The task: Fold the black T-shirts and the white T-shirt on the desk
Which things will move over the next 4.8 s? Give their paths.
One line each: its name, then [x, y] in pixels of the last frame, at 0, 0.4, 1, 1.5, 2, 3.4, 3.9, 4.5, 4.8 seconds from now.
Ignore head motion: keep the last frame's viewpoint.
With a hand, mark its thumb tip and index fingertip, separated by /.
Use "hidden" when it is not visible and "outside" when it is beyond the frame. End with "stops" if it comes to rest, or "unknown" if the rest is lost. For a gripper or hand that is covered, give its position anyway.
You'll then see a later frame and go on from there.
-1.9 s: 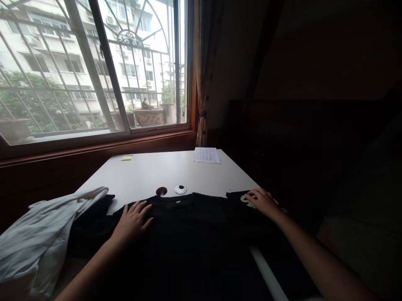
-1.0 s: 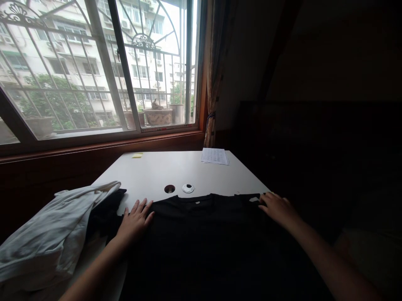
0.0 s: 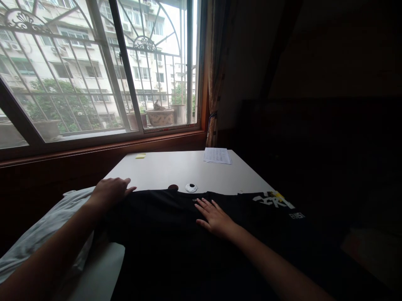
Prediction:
plain black T-shirt: [196, 249] [199, 251] [198, 251] [195, 248] [193, 245] [189, 247] [187, 244] stops
left hand: [135, 187]/[127, 186] [135, 195]/[137, 189] [167, 216]/[166, 203] [162, 210]/[161, 198] [175, 203]/[170, 192] [173, 204]/[170, 192] [220, 221]/[221, 205] [217, 219]/[220, 204] [224, 222]/[229, 208]
right hand: [197, 222]/[194, 205] [201, 218]/[199, 202] [200, 218]/[198, 201] [209, 207]/[209, 194] [210, 202]/[211, 190] [257, 200]/[255, 198] [255, 201]/[258, 202] [263, 201]/[262, 189] [261, 198]/[261, 188]

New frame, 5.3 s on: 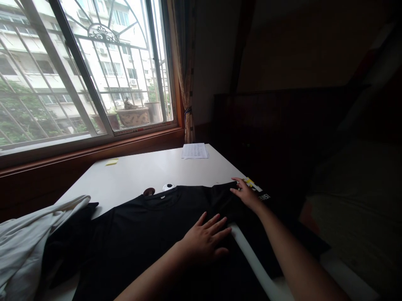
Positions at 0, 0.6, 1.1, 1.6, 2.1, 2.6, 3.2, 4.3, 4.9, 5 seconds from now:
left hand: [229, 255]/[234, 230] [155, 216]/[155, 201] [136, 215]/[133, 202] unknown
right hand: [232, 189]/[232, 179] [233, 189]/[231, 181] [193, 195]/[191, 187] [176, 201]/[179, 188] unknown

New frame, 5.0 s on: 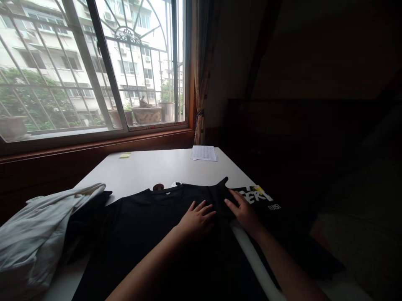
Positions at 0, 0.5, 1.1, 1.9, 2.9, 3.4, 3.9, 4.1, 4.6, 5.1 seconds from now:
left hand: [214, 227]/[218, 213] [207, 219]/[211, 212] [189, 199]/[186, 189] [195, 201]/[201, 193] [192, 202]/[196, 186] [212, 208]/[215, 196] unknown
right hand: [227, 199]/[225, 188] [222, 201]/[218, 190] [219, 230]/[218, 222] [223, 231]/[220, 231] [221, 238]/[210, 217] [218, 231]/[218, 231] [213, 228]/[214, 228] [208, 241]/[208, 238] [223, 207]/[229, 217] [221, 231]/[226, 227]

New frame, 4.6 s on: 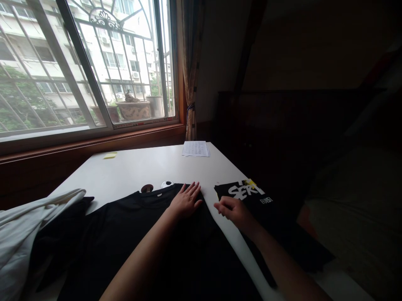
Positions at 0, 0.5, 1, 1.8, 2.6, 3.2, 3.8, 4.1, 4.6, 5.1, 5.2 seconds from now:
plain black T-shirt: [162, 244] [162, 246] [164, 247] [163, 246] [164, 242] [164, 242] [166, 246] [160, 248] [160, 248] [163, 237] [163, 235]
left hand: [202, 202]/[203, 187] [199, 208]/[204, 198] [195, 200]/[197, 192] [206, 209]/[209, 197] [205, 199]/[205, 185] [200, 191]/[204, 180] [165, 230]/[171, 211] [134, 234]/[136, 214] [139, 224]/[137, 208] [144, 206]/[139, 194] [144, 204]/[138, 193]
right hand: [214, 207]/[220, 217] [213, 232]/[218, 226] [226, 232]/[221, 228] [217, 228]/[219, 227] [205, 240]/[211, 234] [203, 245]/[209, 245] [206, 243]/[215, 245] [207, 240]/[211, 239] [180, 202]/[186, 189] [177, 193]/[182, 182] unknown

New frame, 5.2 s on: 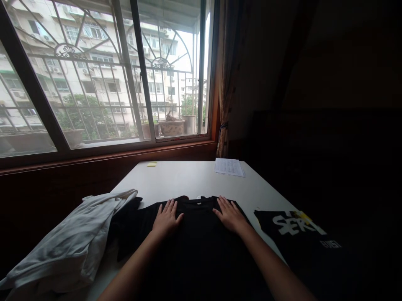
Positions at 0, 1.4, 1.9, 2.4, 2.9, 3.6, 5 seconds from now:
plain black T-shirt: [200, 251] [200, 243] [200, 245] [200, 250] [201, 254] [199, 257] [198, 263]
left hand: [184, 214]/[178, 202] [181, 215]/[177, 203] [182, 218]/[178, 205] [179, 219]/[179, 205] [129, 216]/[127, 210] [137, 216]/[141, 205] [141, 251]/[142, 247]

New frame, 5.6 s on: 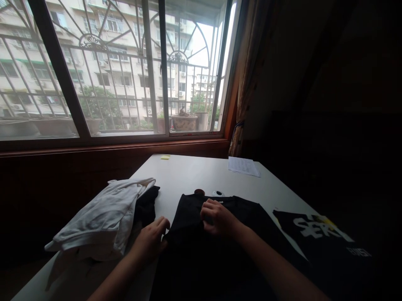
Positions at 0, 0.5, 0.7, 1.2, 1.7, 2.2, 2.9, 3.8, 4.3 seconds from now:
left hand: [160, 240]/[168, 233] [164, 242]/[170, 243] [166, 241]/[171, 244] [173, 249]/[170, 247] [180, 249]/[182, 235] [182, 254]/[187, 227] [186, 267]/[192, 232] [173, 250]/[182, 236] [172, 251]/[181, 246]
right hand: [205, 222]/[203, 222] [186, 200]/[188, 192] [182, 198]/[183, 190] [185, 197]/[182, 192] [181, 194]/[179, 194] [182, 212]/[178, 202] [180, 206]/[178, 195] [188, 224]/[180, 210] [179, 223]/[175, 208]

